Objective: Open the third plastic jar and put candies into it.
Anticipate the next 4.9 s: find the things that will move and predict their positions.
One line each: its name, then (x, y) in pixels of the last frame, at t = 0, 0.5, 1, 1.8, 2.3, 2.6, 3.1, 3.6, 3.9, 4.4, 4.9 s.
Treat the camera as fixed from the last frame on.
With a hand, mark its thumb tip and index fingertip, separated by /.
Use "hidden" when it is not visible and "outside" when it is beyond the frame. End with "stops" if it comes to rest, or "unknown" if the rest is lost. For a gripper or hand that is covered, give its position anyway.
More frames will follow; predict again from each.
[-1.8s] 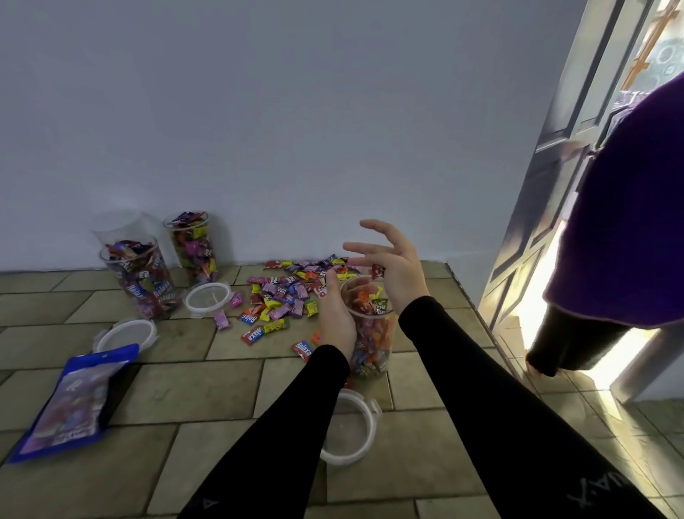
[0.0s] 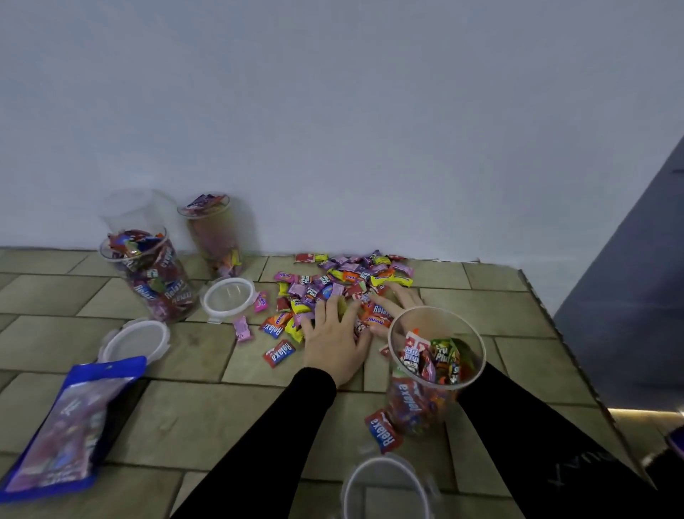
handful of mixed wrapped candies: hidden hidden (354, 309) (376, 264) (392, 288) (399, 307) (420, 338) hidden hidden hidden hidden
handful of orange and blue candies: (376, 312) (395, 301) (415, 289) (478, 246) (494, 273) (486, 265) (487, 262) (446, 255) (417, 282) (418, 347) (418, 360)
left hand: (371, 321)/(356, 296) (359, 325)/(359, 306) (360, 317)/(360, 298) (395, 248)/(388, 227) (420, 274)/(411, 259) (429, 282)/(425, 296) (408, 283)/(438, 279) (373, 297)/(439, 322) (372, 291)/(429, 306) (375, 291)/(433, 315) (374, 289)/(393, 296)

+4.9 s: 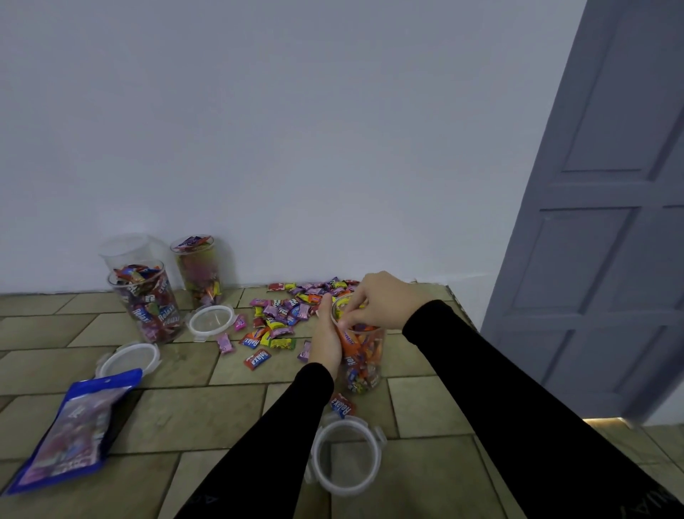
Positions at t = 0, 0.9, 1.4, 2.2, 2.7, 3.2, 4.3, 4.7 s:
handful of yellow and orange candies: hidden hidden hidden hidden (252, 319) (255, 326) (243, 312) (267, 294)
handful of purple and yellow candies: hidden hidden hidden hidden (291, 308) (299, 313) (285, 276) (316, 247)
left hand: (329, 291)/(345, 301) (331, 294)/(362, 314) (293, 356)/(291, 349) (258, 348)/(246, 332) (269, 326)/(261, 312) (264, 326)/(263, 326) (237, 297)/(246, 320) (265, 268)/(276, 297)
right hand: (335, 320)/(341, 320) (363, 306)/(365, 304) (316, 360)/(315, 358) (305, 339)/(299, 338) (281, 323)/(273, 303) (290, 322)/(287, 312) (294, 261)/(285, 274) (332, 224)/(317, 240)

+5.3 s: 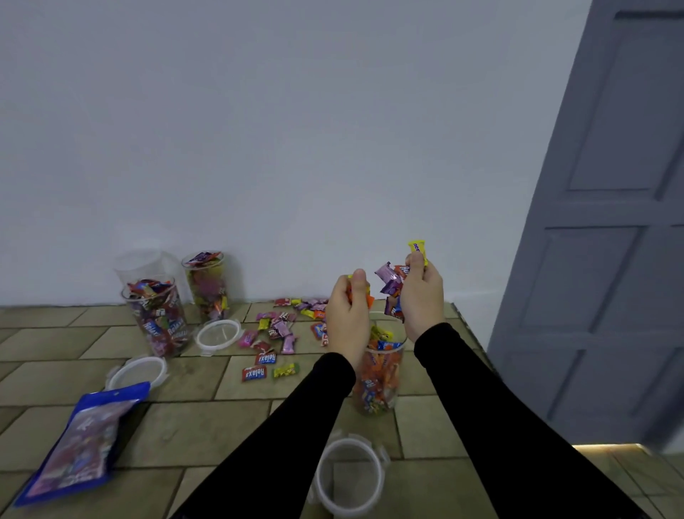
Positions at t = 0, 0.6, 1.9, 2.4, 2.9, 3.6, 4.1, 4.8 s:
handful of yellow and orange candies: (360, 293) (356, 306) hidden hidden hidden hidden hidden hidden
handful of purple and yellow candies: (400, 278) (401, 284) (390, 279) (389, 280) (373, 300) (373, 329) stops
left hand: (358, 270)/(369, 291) (365, 291)/(372, 298) (338, 294)/(375, 306) (341, 297)/(376, 305) (342, 295)/(373, 300) (329, 302)/(358, 309) (345, 349)/(334, 332) (334, 333)/(334, 325)
right hand: (418, 251)/(401, 268) (420, 260)/(402, 273) (394, 264)/(386, 283) (377, 276)/(378, 291) (372, 294)/(363, 301) (414, 290)/(401, 285) (381, 327)/(362, 338) (348, 333)/(342, 321)

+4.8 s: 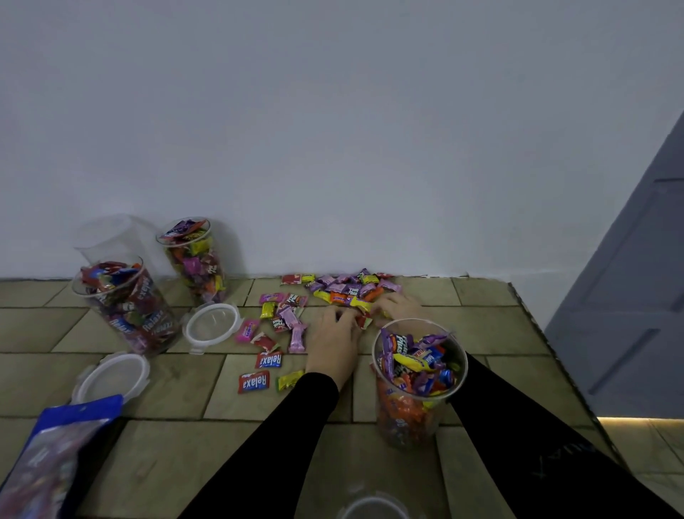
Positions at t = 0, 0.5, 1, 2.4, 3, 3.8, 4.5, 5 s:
small handful of red and white candies: (347, 315) (348, 320) (350, 300) (394, 350) hidden hidden hidden hidden
small handful of yellow and purple candies: (371, 310) (380, 298) (391, 284) (446, 304) (409, 364) hidden hidden hidden
left hand: (355, 327)/(355, 314) (353, 334)/(355, 331) (355, 298)/(358, 292) (374, 315)/(392, 301) (351, 327)/(390, 305) (355, 322)/(414, 320) (453, 413)/(409, 335) (450, 410)/(409, 335)

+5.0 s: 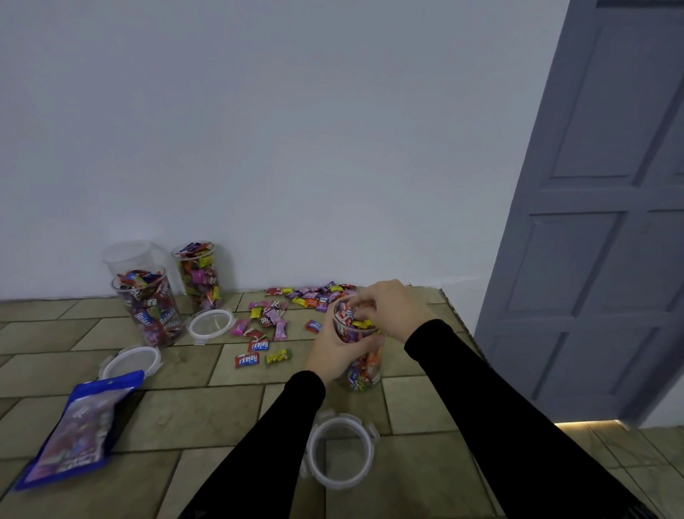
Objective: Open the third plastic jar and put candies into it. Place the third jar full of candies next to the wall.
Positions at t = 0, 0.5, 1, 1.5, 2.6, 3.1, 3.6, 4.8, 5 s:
clear plastic jar of candies: (360, 344) (361, 339) (361, 343) (306, 329) (82, 305) (91, 309) (87, 313) stops
round clip-on plastic lid: (341, 452) (341, 452) (339, 439) (260, 386) (52, 374) (61, 372) (41, 372) stops
empty clear plastic jar: (131, 265) (131, 265) (131, 265) (131, 265) (131, 265) (131, 265) (131, 265) (111, 261) (90, 247)
round clip-on plastic lid: (127, 251) (127, 251) (127, 251) (127, 251) (127, 251) (127, 251) (127, 251) (118, 242) (99, 225)
left hand: (382, 341)/(359, 306) (353, 380)/(338, 356) (335, 413)/(332, 406) (235, 361)/(248, 359) (19, 362)/(32, 356) (47, 356)/(59, 349) (39, 304)/(49, 319) (114, 274)/(119, 254) (95, 257)/(97, 229)
right hand: (357, 308)/(349, 302) (347, 336)/(383, 297) (335, 343)/(373, 308) (273, 332)/(309, 289) (28, 309)/(80, 273) (42, 309)/(94, 277) (46, 260)/(63, 244) (100, 245)/(123, 226) (81, 236)/(103, 213)

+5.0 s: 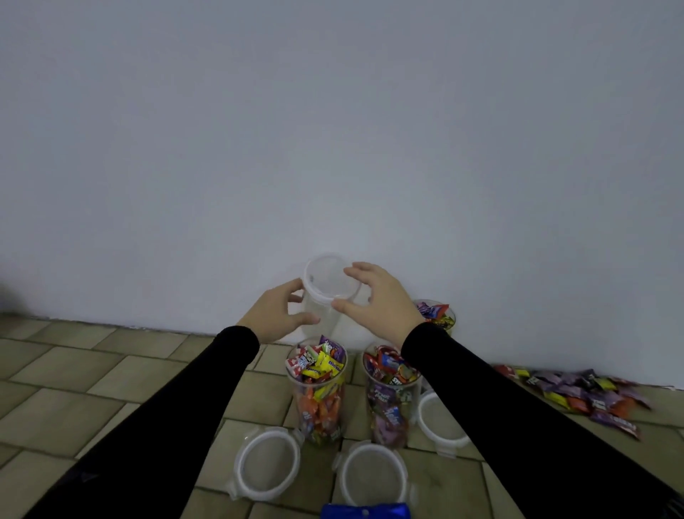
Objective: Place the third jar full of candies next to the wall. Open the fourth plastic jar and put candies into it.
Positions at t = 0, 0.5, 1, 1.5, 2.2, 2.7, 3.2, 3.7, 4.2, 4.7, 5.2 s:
empty clear plastic jar: (326, 307) (386, 265) (642, 374) outside outside outside outside outside outside outside outside
round clip-on plastic lid: (332, 277) (418, 236) (674, 307) outside outside outside outside outside outside outside outside
left hand: (321, 315)/(319, 277) (385, 290)/(364, 228) (666, 398)/(600, 316) outside outside outside outside outside outside outside outside
right hand: (330, 298)/(343, 265) (427, 253)/(445, 211) outside outside outside outside outside outside outside outside outside

